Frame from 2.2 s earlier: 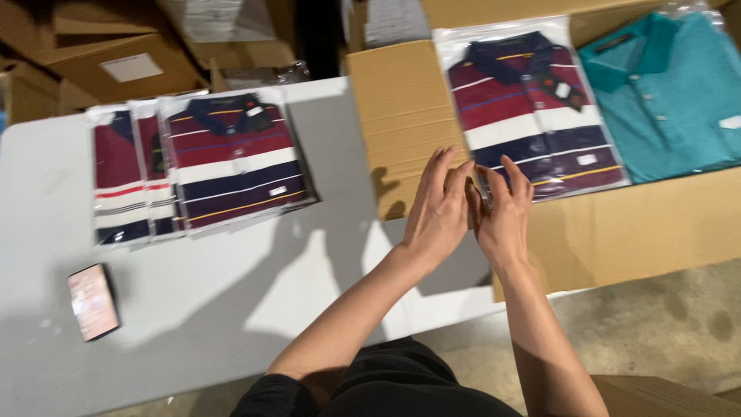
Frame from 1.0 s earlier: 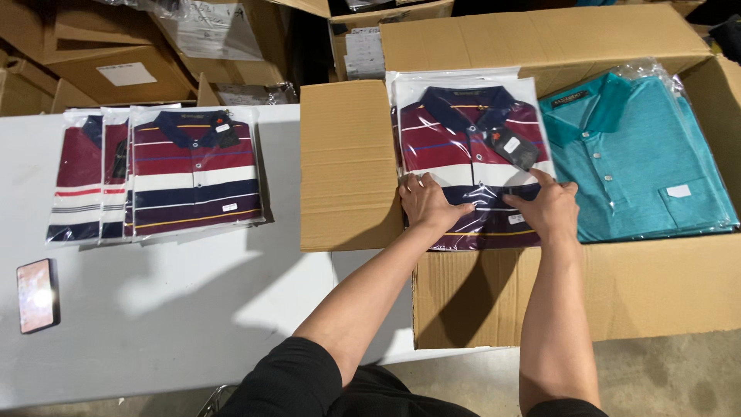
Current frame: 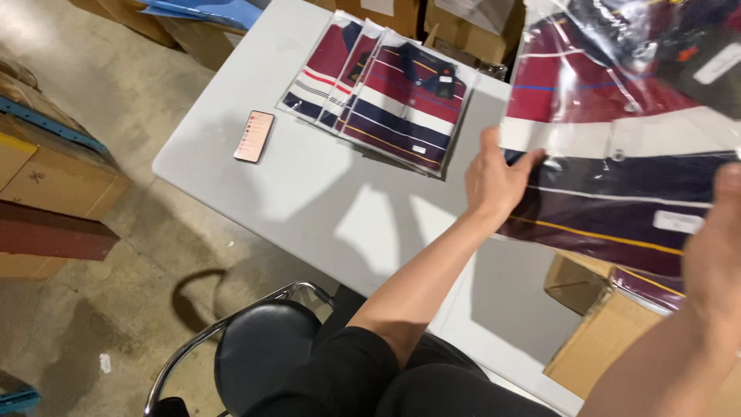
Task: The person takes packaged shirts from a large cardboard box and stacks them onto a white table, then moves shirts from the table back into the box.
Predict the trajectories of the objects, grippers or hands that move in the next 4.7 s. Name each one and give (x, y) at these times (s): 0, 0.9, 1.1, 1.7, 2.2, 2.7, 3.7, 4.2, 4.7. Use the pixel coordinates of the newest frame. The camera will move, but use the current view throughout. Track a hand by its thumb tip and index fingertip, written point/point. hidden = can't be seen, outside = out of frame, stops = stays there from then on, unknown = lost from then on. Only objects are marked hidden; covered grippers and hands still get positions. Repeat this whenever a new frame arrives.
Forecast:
bagged maroon and navy striped polo shirt: (631, 139) (438, 109) (432, 112) (435, 119) (423, 113) (426, 108) (396, 97) stops
bagged maroon and navy striped polo shirt: (707, 173) (707, 173) (707, 173) (707, 173) (707, 173) (707, 173) (707, 173) outside outside
left hand: (543, 152)/(510, 147) (385, 118)/(388, 94) (386, 121)/(388, 95) (380, 154)/(391, 111) (357, 144)/(376, 104) (355, 141)/(378, 98) (458, 154)/(470, 122) (647, 275)/(670, 251) (709, 291)/(652, 221)
right hand: (722, 188)/(729, 152) (465, 135)/(479, 119) (446, 150)/(470, 138) (430, 147)/(475, 145) (411, 138)/(451, 133) (402, 139)/(433, 131) (498, 154)/(531, 133) (654, 276)/(689, 254) (727, 281)/outside

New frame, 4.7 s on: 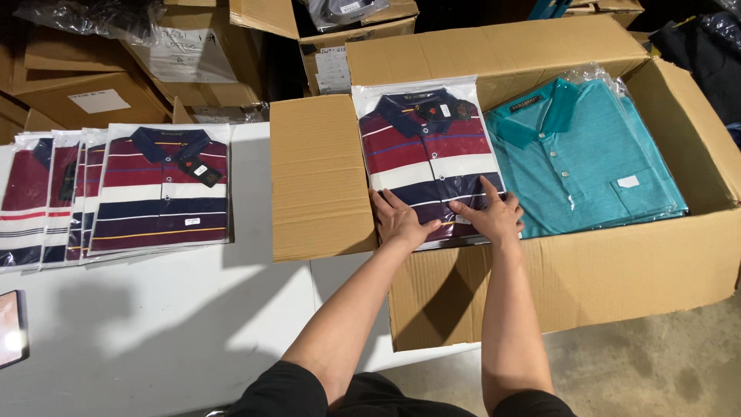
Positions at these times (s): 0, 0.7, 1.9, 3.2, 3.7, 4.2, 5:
bagged maroon and navy striped polo shirt: (428, 162) (432, 156) (177, 175) (152, 175) (151, 177) (162, 177) (170, 176)
left hand: (441, 220)/(386, 191) (418, 206)/(400, 177) (160, 237)/(155, 210) (151, 262)/(151, 208) (151, 259)/(153, 207) (157, 254)/(166, 203) (175, 229)/(181, 209)
right hand: (449, 204)/(484, 180) (448, 207)/(484, 181) (257, 186)/(270, 202) (180, 254)/(179, 205) (177, 254)/(173, 207) (186, 244)/(168, 204) (187, 249)/(186, 209)

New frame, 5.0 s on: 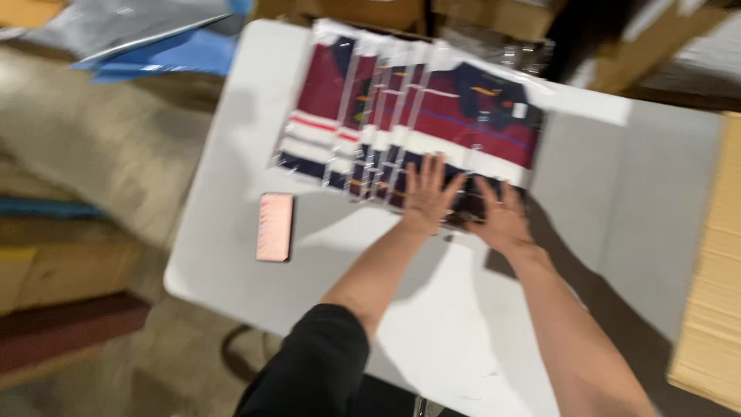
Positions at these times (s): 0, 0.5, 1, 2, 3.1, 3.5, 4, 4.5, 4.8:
bagged maroon and navy striped polo shirt: outside outside outside outside outside (689, 241) (491, 147) (485, 141) (472, 122)
left hand: (446, 196)/(462, 177) (571, 273)/(607, 217) outside outside outside (575, 264)/(558, 234) (450, 185)/(444, 160) (441, 186)/(419, 151) (428, 179)/(411, 141)
right hand: (458, 229)/(471, 182) (624, 292)/(683, 263) unknown

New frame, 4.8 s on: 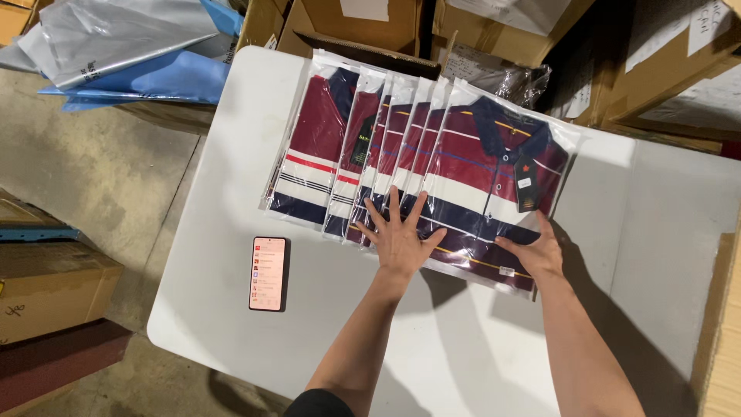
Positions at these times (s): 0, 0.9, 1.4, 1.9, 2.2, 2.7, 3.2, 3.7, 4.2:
bagged maroon and navy striped polo shirt: (496, 185) (473, 175) (471, 171) (469, 172) (475, 175) (463, 168) (470, 161) (421, 139) (421, 139)
bagged maroon polo shirt with red and white stripes: (310, 139) (310, 139) (310, 139) (310, 139) (295, 128) (288, 133) stops
left hand: (441, 232)/(423, 193) (413, 243)/(398, 188) (370, 245)/(397, 192) (353, 217)/(321, 165) (313, 175)/(265, 145) (320, 182)/(283, 165) (438, 253)/(436, 220) outside outside
right hand: (496, 237)/(539, 213) (466, 237)/(509, 216) (442, 277)/(470, 222) (436, 281)/(462, 221) (450, 271)/(464, 223) (461, 262)/(462, 215) (467, 283)/(471, 244) outside outside

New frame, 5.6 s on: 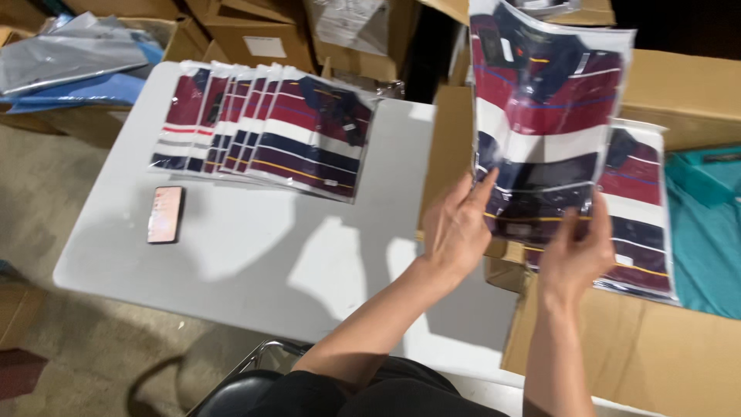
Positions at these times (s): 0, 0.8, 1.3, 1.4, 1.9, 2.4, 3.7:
bagged maroon and navy striped polo shirt: (542, 125) (338, 142) (336, 137) (334, 134) (337, 133) (347, 140) (327, 134)
bagged maroon and navy striped polo shirt: (631, 214) (631, 214) hidden hidden hidden hidden (577, 188)
left hand: (467, 213)/(494, 169) (299, 186)/(300, 157) (293, 171)/(282, 147) (295, 174)/(278, 147) (301, 175)/(278, 151) (306, 197)/(285, 163) (541, 253)/(543, 230)
right hand: (577, 213)/(595, 190) (368, 188)/(379, 177) (348, 192)/(374, 172) (326, 195)/(355, 168) (327, 196)/(337, 167) (343, 204)/(340, 176) (565, 247)/(595, 234)

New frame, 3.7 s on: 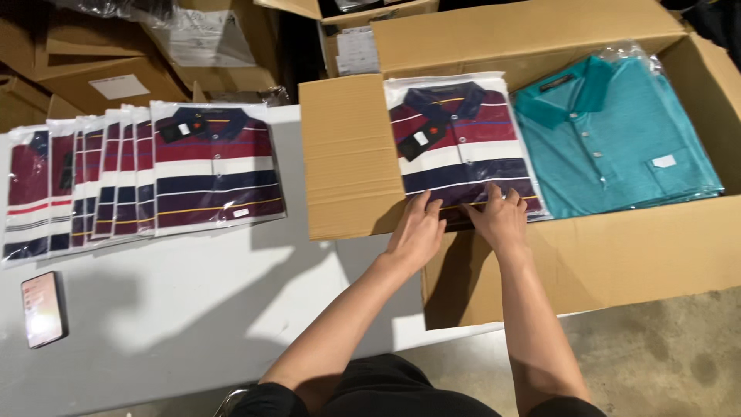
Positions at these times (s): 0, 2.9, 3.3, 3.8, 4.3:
bagged maroon and navy striped polo shirt: (463, 148) (447, 139) (325, 144) (208, 165) (222, 153)
left hand: (445, 220)/(441, 198) (409, 206)/(405, 177) (282, 213)/(269, 185) (173, 233)/(155, 206) (188, 205)/(181, 192)
right hand: (468, 205)/(489, 185) (513, 208)/(512, 206) (397, 191)/(395, 177) (282, 211)/(288, 190) (291, 199)/(292, 179)

